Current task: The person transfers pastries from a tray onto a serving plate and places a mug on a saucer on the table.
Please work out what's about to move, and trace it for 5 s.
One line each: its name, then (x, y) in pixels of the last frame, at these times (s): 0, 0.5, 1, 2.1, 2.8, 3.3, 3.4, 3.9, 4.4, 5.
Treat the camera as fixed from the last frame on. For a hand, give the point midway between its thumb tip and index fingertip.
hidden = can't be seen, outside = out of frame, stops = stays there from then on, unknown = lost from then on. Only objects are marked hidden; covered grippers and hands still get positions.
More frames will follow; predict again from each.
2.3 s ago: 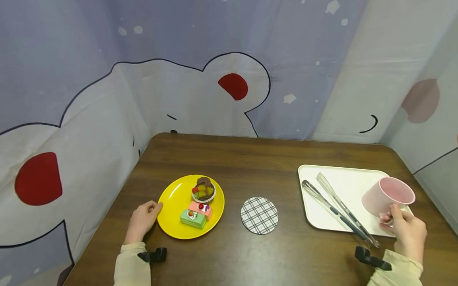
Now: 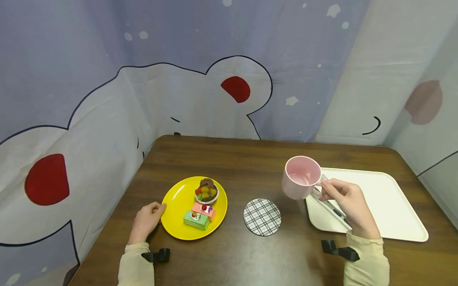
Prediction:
pink mug: (301, 177) (268, 196) (261, 202) (266, 205) (265, 205) (265, 205) (266, 205) (265, 203) stops
right hand: (315, 186) (285, 196) (277, 202) (281, 208) (280, 209) (279, 209) (279, 210) (279, 208) stops

